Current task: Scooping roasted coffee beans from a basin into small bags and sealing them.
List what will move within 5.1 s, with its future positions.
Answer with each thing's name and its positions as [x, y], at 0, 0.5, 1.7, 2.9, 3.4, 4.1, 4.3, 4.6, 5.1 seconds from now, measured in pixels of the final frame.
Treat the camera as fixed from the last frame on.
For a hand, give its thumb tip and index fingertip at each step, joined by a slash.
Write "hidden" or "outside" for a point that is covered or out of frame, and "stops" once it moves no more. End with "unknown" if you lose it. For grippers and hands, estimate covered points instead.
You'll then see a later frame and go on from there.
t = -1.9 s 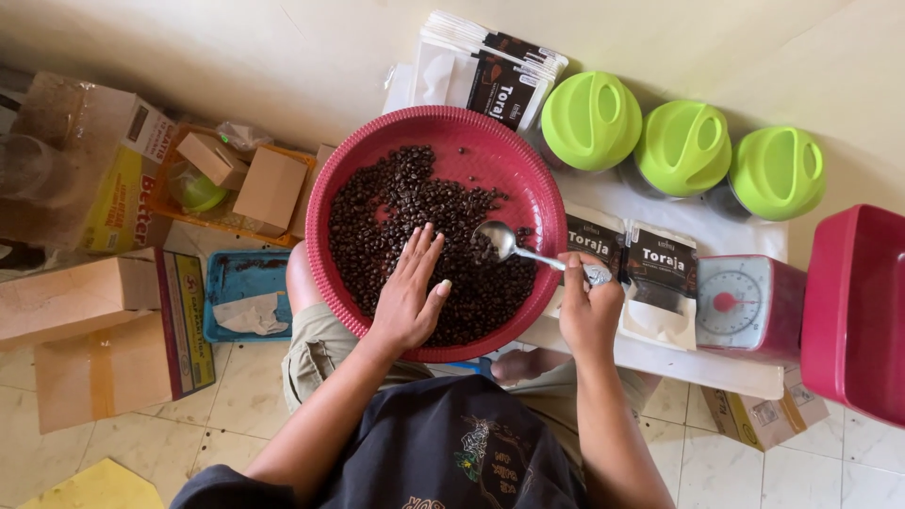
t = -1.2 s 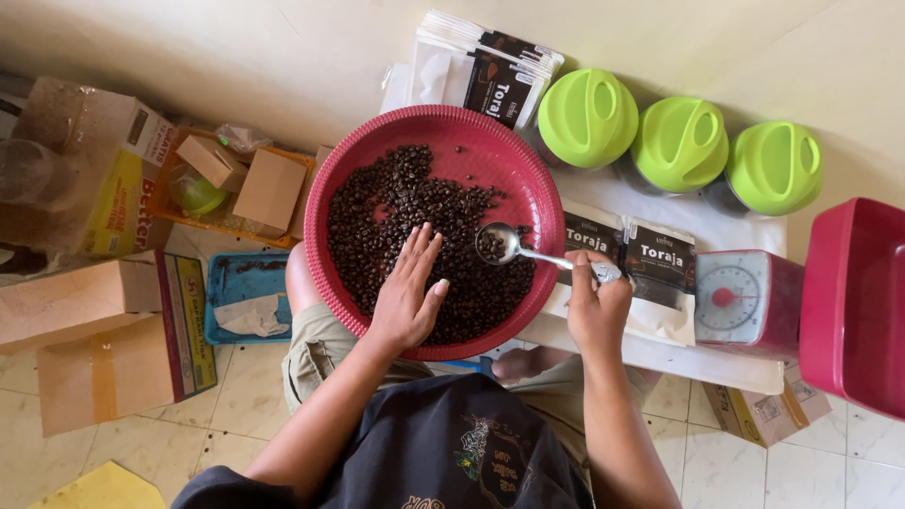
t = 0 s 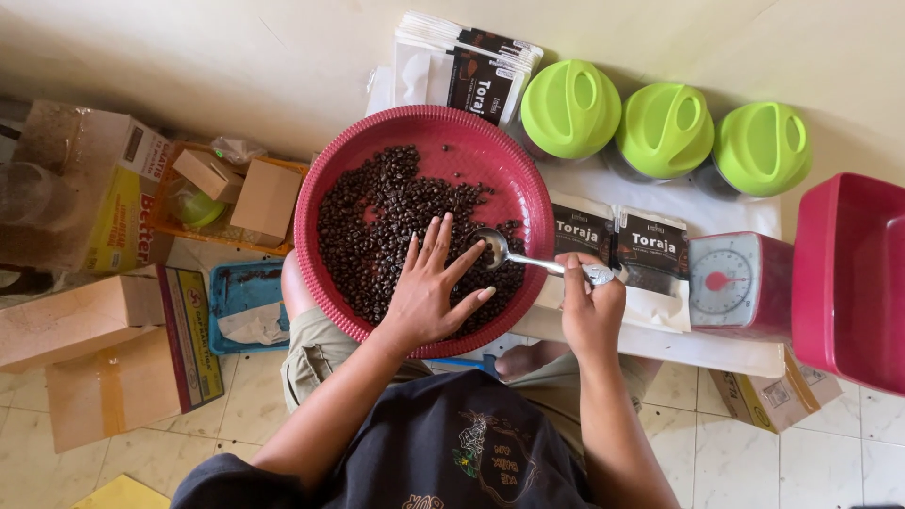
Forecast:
metal spoon: [534, 262] [555, 266] outside [488, 276] [514, 257] [514, 257] [513, 256] [519, 250] [529, 248]
left hand: [493, 294]/[484, 244] [490, 276]/[484, 230] [509, 282]/[512, 261] [413, 253]/[412, 226] [407, 245]/[410, 216] stops
right hand: [575, 265]/[559, 266] [601, 272]/[585, 272] outside [505, 269]/[494, 274] [545, 257]/[531, 261] [549, 257]/[535, 260] [552, 258]/[537, 262] [556, 254]/[541, 258] [568, 250]/[551, 255]

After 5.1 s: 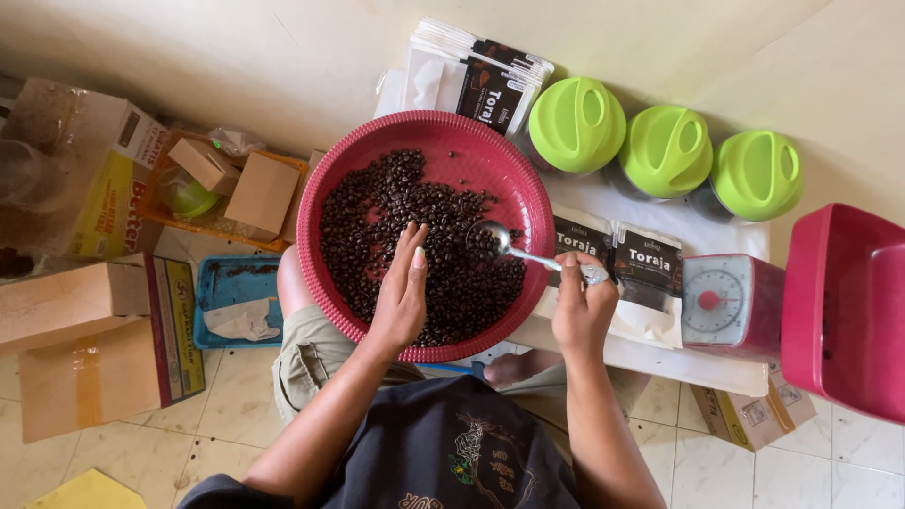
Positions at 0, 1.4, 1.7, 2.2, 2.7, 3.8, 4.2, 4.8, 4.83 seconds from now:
metal spoon: [534, 257] [525, 266] [532, 265] [534, 266] [531, 273] [526, 271] stops
left hand: [420, 252]/[425, 223] [428, 256]/[432, 227] [426, 259]/[433, 229] [440, 265]/[453, 236] [457, 267]/[471, 243] [475, 284]/[489, 271] stops
right hand: [573, 261]/[556, 265] [566, 272]/[551, 277] [573, 270]/[558, 275] [576, 271]/[560, 276] [573, 279]/[556, 284] [569, 272]/[554, 279] stops

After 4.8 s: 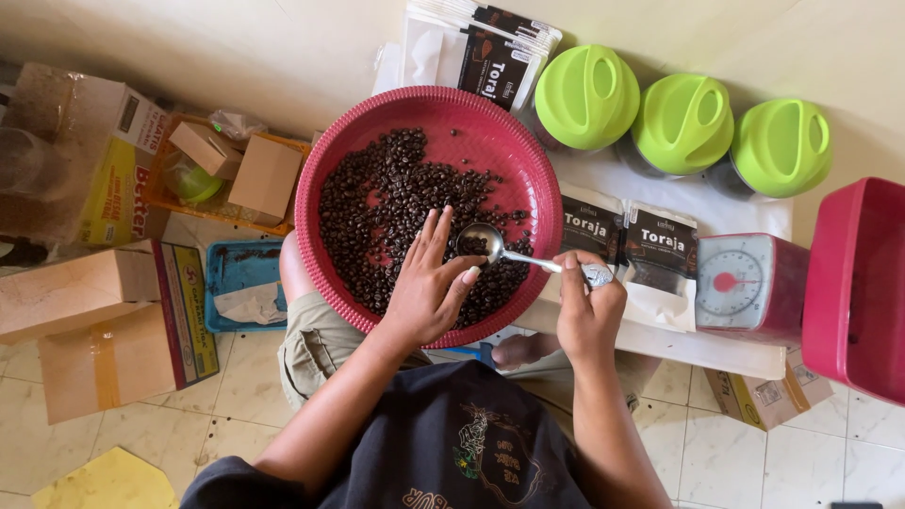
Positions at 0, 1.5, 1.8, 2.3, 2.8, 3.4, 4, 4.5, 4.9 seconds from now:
metal spoon: [526, 259] [528, 263] [531, 262] [543, 263] [634, 274] outside [726, 278] [525, 199] [480, 254]
left hand: [475, 271]/[486, 259] [470, 279]/[490, 258] [470, 280]/[487, 245] [470, 272]/[486, 233] [496, 258]/[517, 229] [519, 260]/[539, 259] [440, 231]/[457, 219] [402, 229]/[395, 206] [403, 226]/[409, 197]
right hand: [572, 259]/[554, 265] [572, 262]/[555, 269] [576, 263]/[558, 269] [585, 265]/[567, 271] [684, 288]/[664, 289] outside [762, 326]/[754, 311] [547, 223]/[536, 217] [500, 248]/[488, 256]

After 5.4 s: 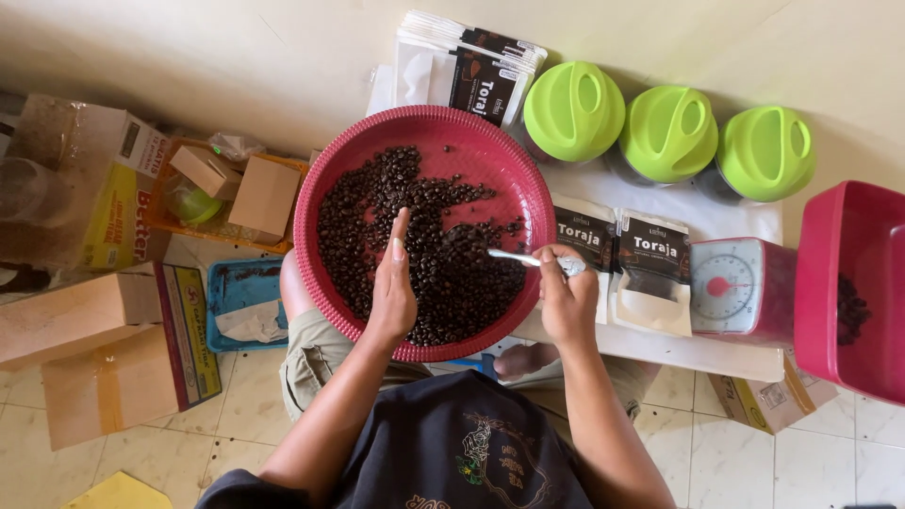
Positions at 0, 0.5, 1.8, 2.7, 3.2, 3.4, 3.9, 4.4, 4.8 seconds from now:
metal spoon: [513, 256] [523, 260] [524, 259] [530, 256] [527, 256] [530, 256] stops
left hand: [397, 244]/[402, 208] [399, 248]/[413, 215] [402, 253]/[416, 219] [408, 254]/[421, 220] [411, 255]/[425, 222] stops
right hand: [547, 252]/[534, 259] [561, 258]/[547, 264] [562, 263]/[547, 269] [568, 259]/[554, 264] [568, 256]/[554, 263] [570, 257]/[556, 262] stops

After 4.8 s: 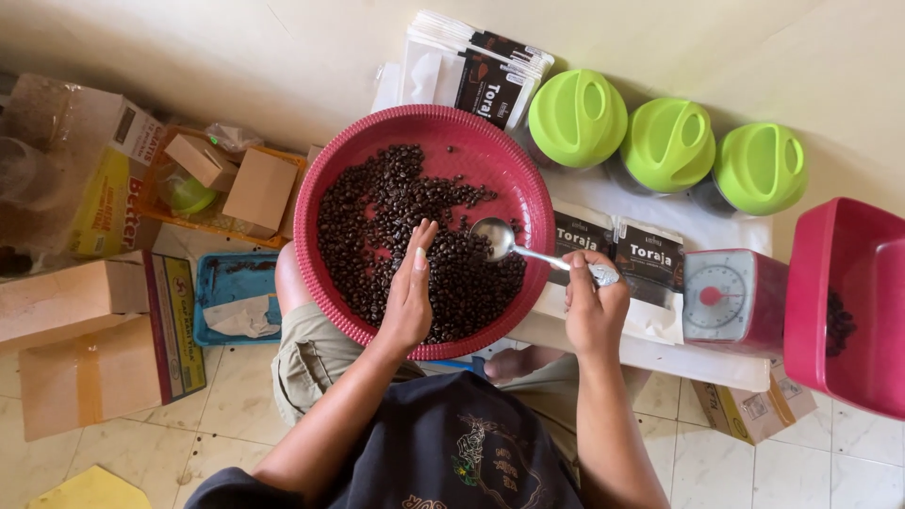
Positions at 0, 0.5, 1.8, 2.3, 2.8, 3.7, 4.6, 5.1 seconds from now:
metal spoon: [537, 254] [531, 266] [537, 268] [646, 276] outside [583, 261] [494, 272] [528, 262]
left hand: [420, 253]/[436, 221] [461, 273]/[479, 246] [478, 278]/[487, 234] [512, 289]/[514, 244] [521, 284]/[520, 244] [421, 244]/[415, 222] [414, 249]/[411, 219] [422, 250]/[422, 218]
right hand: [579, 257]/[563, 264] [571, 268]/[556, 274] [578, 271]/[561, 278] [698, 292]/[677, 293] outside [619, 288]/[603, 281] [524, 269]/[509, 274] [564, 264]/[549, 271]

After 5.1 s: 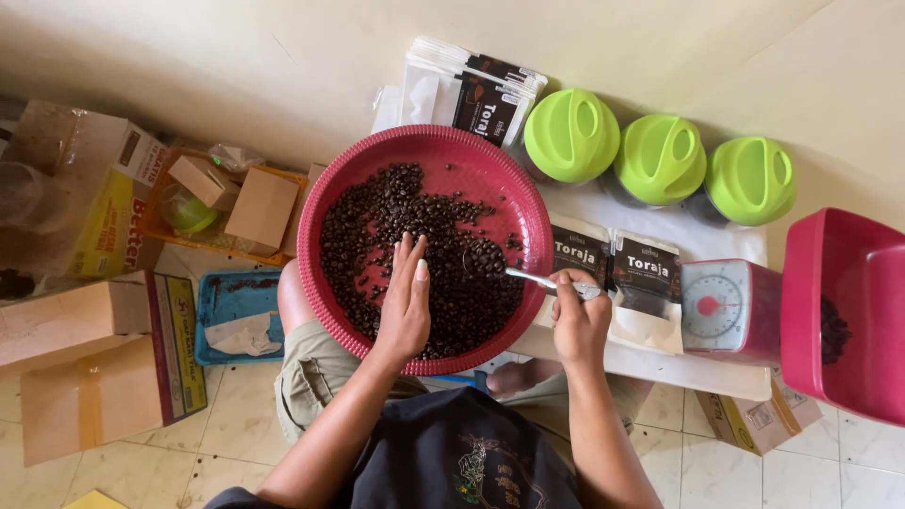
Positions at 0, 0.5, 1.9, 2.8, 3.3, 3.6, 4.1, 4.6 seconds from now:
left hand: [423, 266]/[423, 235] [418, 265]/[420, 236] [418, 263]/[427, 238] [439, 271]/[442, 242] [462, 284]/[448, 245] [471, 290]/[455, 246] [470, 286]/[457, 243] [492, 303]/[483, 257]
right hand: [562, 277]/[548, 284] [566, 274]/[552, 281] [578, 269]/[564, 275] [571, 274]/[556, 282] [583, 279]/[568, 284] [583, 277]/[568, 284] [583, 279]/[568, 285] [572, 282]/[555, 289]

